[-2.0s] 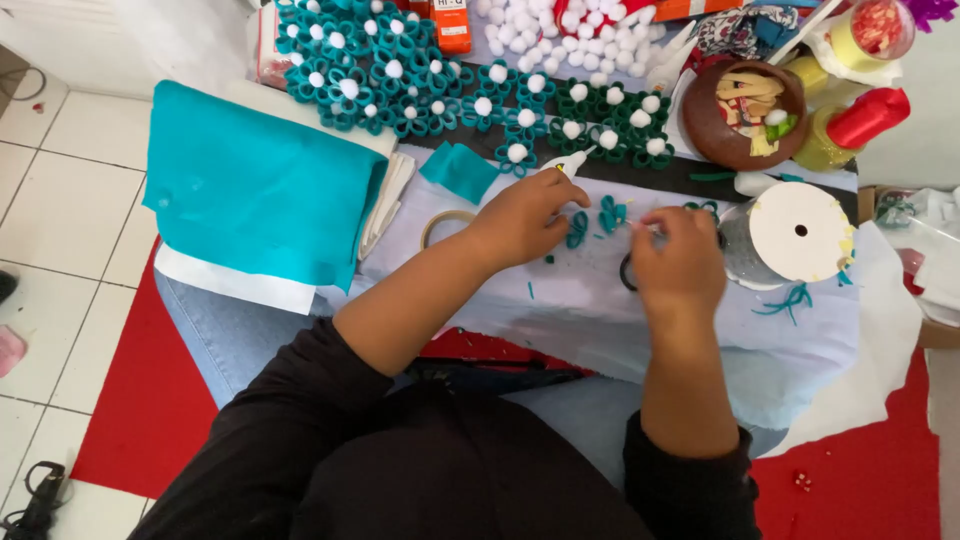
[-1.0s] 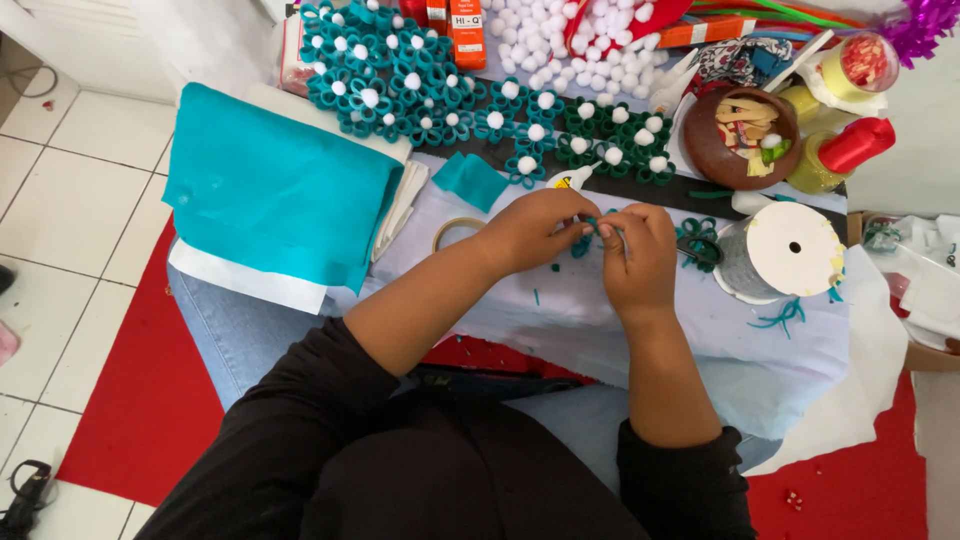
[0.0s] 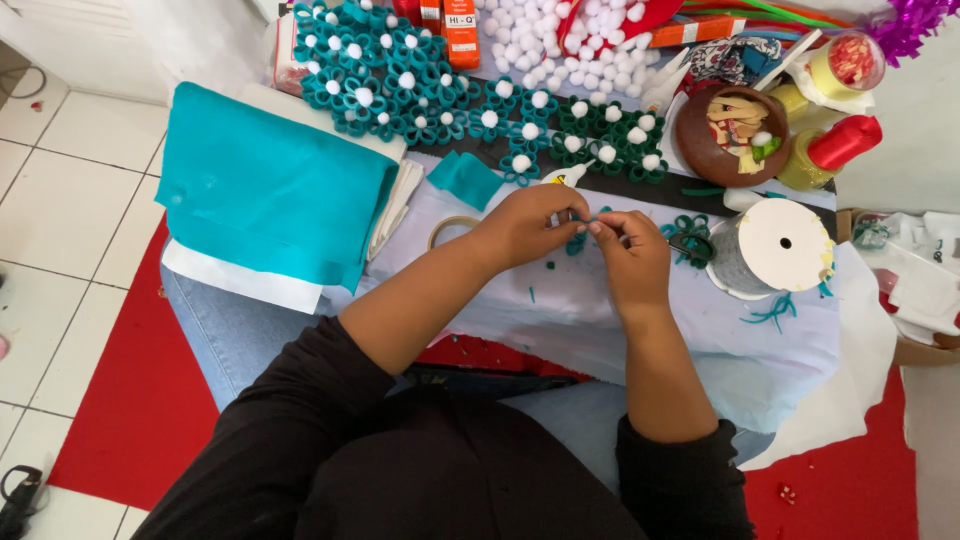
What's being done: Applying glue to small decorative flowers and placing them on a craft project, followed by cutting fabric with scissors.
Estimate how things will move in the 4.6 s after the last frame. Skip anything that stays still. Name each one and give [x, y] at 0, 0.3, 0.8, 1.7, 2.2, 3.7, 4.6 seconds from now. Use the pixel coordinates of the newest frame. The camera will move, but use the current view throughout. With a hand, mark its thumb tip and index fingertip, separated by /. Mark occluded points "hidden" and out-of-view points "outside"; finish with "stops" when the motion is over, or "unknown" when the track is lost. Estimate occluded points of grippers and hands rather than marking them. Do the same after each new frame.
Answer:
small white glue bottle: [566, 177] [566, 177] [566, 177] [566, 177] [566, 177] [572, 174] [656, 190]
small teal fabric loop: [586, 219] [589, 222] [589, 225] [587, 214] [587, 208] hidden [573, 190]
left hand: [580, 221]/[591, 215] [577, 219]/[586, 215] [575, 220]/[587, 215] [575, 212]/[593, 192] [578, 211]/[584, 209] [555, 186]/[564, 183] [566, 199]/[572, 194]
right hand: [592, 223]/[595, 223] [596, 221]/[600, 222] [590, 225]/[595, 218] [598, 217]/[602, 218] [620, 223]/[625, 221] [559, 197]/[558, 210] [655, 200]/[656, 190]

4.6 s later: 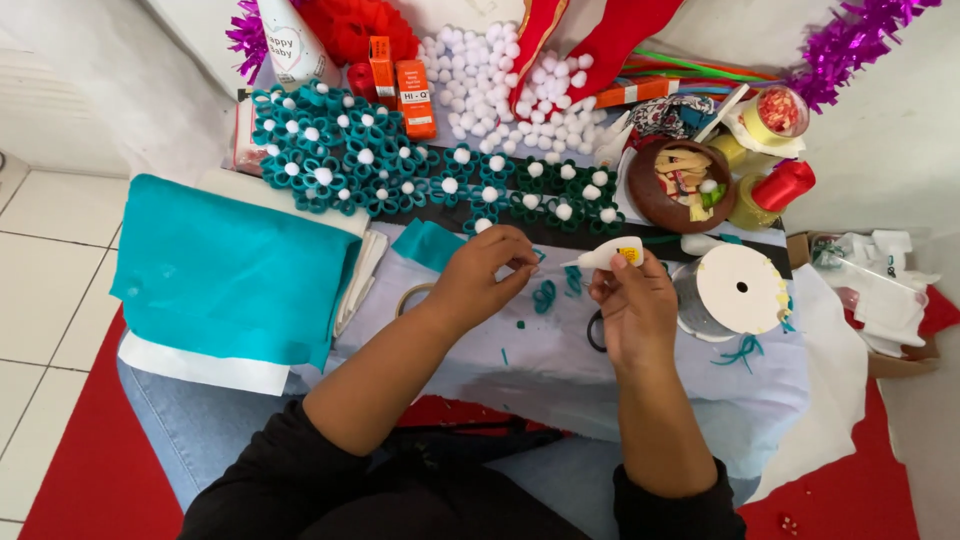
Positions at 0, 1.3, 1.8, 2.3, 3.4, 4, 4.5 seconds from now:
small white glue bottle: [615, 253] [584, 268] [622, 246] [632, 233] [604, 239] stops
small teal fabric loop: [537, 255] [537, 262] [541, 261] [541, 264] [541, 266] [541, 252] [540, 230]
left hand: [531, 264]/[536, 259] [528, 270]/[535, 245] [529, 265]/[536, 254] [532, 263]/[538, 255] [528, 266]/[535, 256] [530, 251]/[534, 246] [528, 235]/[531, 228]
right hand: [617, 257]/[617, 247] [580, 270]/[592, 267] [623, 253]/[642, 251] [636, 232]/[644, 223] [595, 251]/[615, 222] [559, 268]/[566, 264] [549, 265]/[559, 268]

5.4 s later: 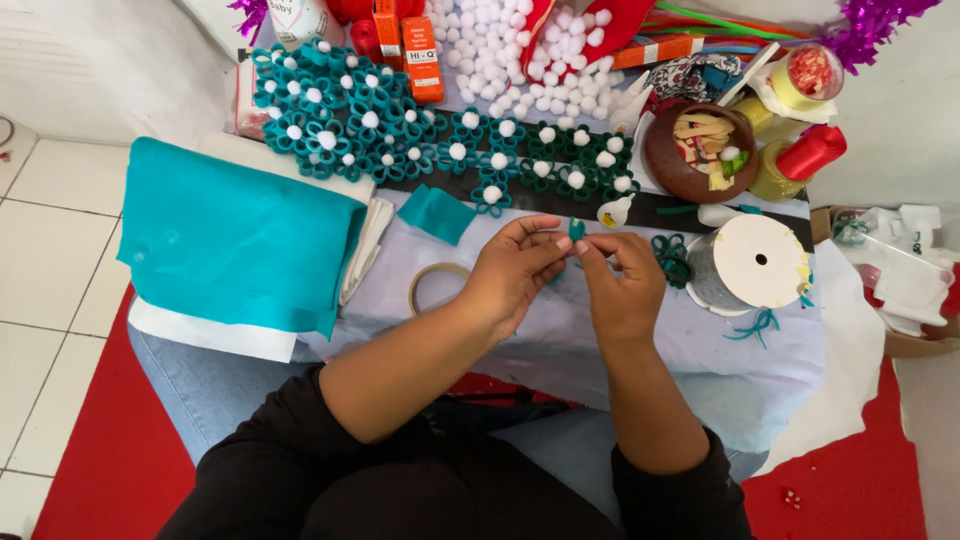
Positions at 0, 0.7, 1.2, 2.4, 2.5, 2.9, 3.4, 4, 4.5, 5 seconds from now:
small teal fabric loop: [576, 229] [578, 277] [572, 279] [563, 282] stops
left hand: [567, 241]/[558, 223] [542, 272]/[564, 244] [541, 280]/[554, 249] [542, 281]/[550, 253] [544, 281]/[550, 254] [543, 282]/[548, 255] [542, 282]/[548, 266] [543, 282]/[553, 268] [546, 283]/[556, 269] [536, 276]/[551, 254]
right hand: [579, 241]/[581, 244] [591, 280]/[590, 288] [586, 280]/[586, 292] [578, 283]/[576, 289] [576, 285]/[575, 291] [573, 289]/[581, 283] [574, 286]/[570, 284] [584, 276]/[575, 273] [587, 274]/[573, 275] [623, 250]/[631, 255]

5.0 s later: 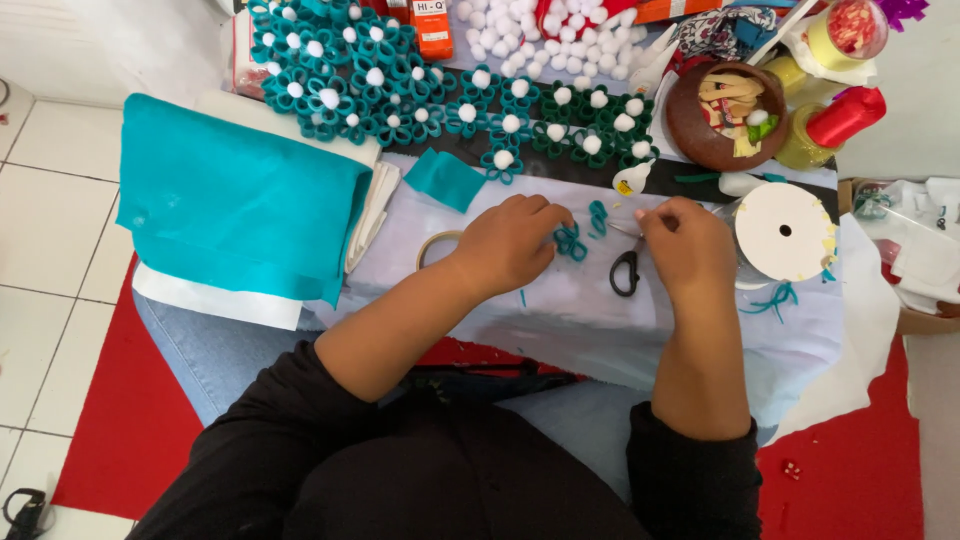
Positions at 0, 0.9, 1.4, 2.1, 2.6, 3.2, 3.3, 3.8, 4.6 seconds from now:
small white glue bottle: [631, 179] [631, 179] [631, 179] [631, 180] [622, 201] [592, 208] [591, 208] [590, 207] [618, 193]
small teal fabric loop: [597, 225] [565, 213] [561, 201] [564, 216] [555, 212] stops
left hand: [548, 244]/[565, 222] [557, 218]/[563, 205] [548, 207]/[555, 202] [549, 212]/[555, 209] [539, 203]/[542, 211] [535, 201]/[539, 213] stops
right hand: [640, 218]/[647, 224] [578, 216]/[580, 213] [568, 208]/[573, 199] [621, 189]/[658, 164] [623, 200]/[619, 188] [615, 195]/[601, 199] [616, 194]/[600, 199] [616, 194]/[598, 201] [618, 194]/[613, 184]

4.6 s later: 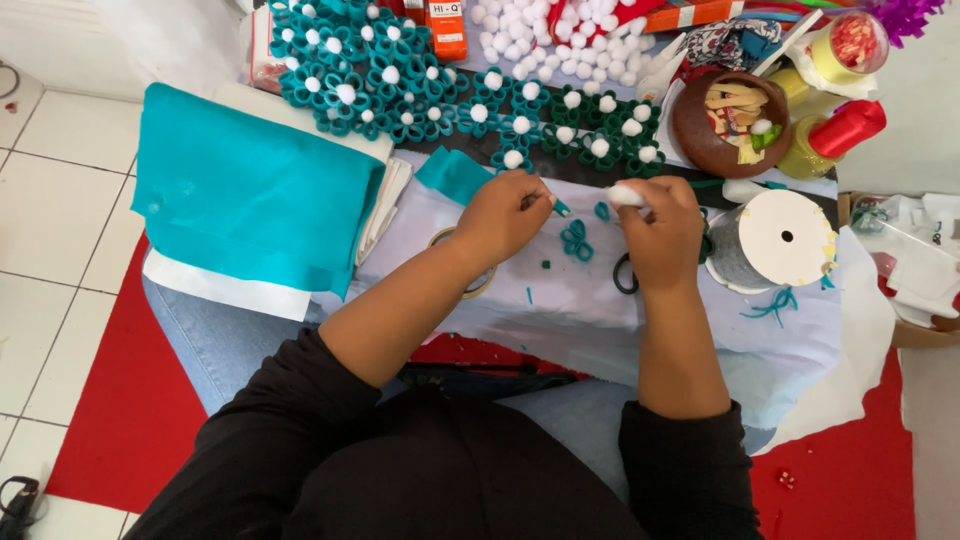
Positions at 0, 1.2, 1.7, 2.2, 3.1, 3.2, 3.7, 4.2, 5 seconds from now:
small white glue bottle: [626, 197] [598, 208] [663, 174] [637, 180] stops
small teal fabric loop: [561, 208] [556, 206] [561, 211] [564, 210] [566, 219] [567, 222] [613, 235] [611, 229] [592, 234]
left hand: [544, 197]/[548, 209] [542, 195]/[546, 206] [545, 202]/[548, 209] [547, 204]/[552, 205] [558, 209]/[564, 215] [560, 211]/[566, 216] [557, 230]/[565, 225] stops
right hand: [625, 197]/[621, 187] [621, 193]/[608, 199] [662, 178]/[661, 175] [630, 190]/[652, 195] [573, 214]/[568, 213] [572, 216]/[569, 218] [621, 240]/[626, 238] [626, 229]/[621, 224] [612, 227]/[601, 227]

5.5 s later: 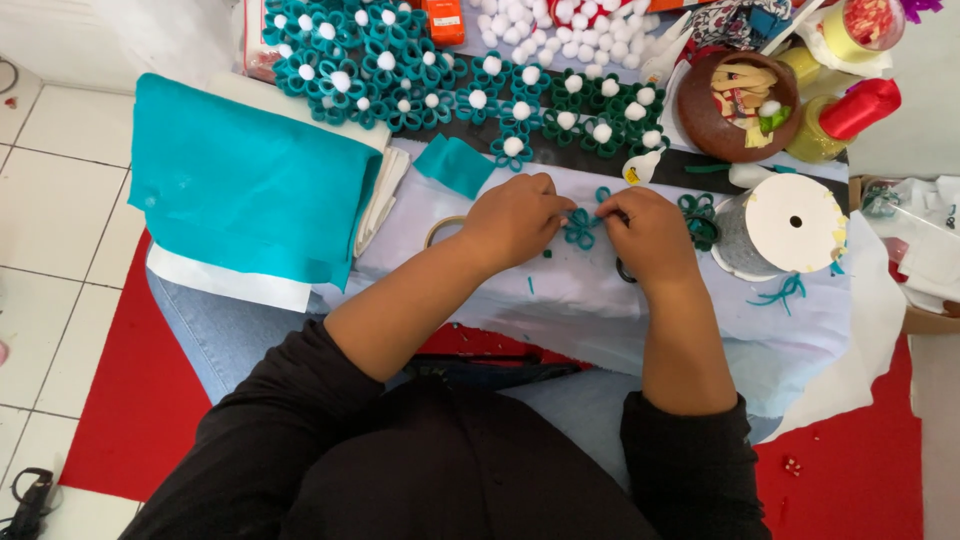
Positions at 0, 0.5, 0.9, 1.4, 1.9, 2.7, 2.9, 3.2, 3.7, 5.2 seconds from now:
small teal fabric loop: [603, 193] [603, 193] [603, 193] [603, 193] [603, 193] [603, 195] [603, 196] [609, 190] [620, 170] [623, 181]
left hand: [559, 216]/[564, 205] [559, 215]/[564, 205] [563, 223]/[568, 203] [559, 228]/[566, 207] [557, 230]/[565, 208] [549, 221]/[567, 200] [552, 218]/[570, 201] [556, 190]/[577, 184] [604, 187]/[609, 167] [608, 181]/[616, 180]
right hand: [613, 211]/[600, 213] [610, 211]/[599, 213] [610, 218]/[597, 212] [609, 226]/[595, 207] [606, 228]/[595, 204] [611, 198]/[615, 201] [614, 197]/[615, 203] [619, 192]/[621, 194] [631, 176]/[632, 174] [668, 171]/[666, 172]

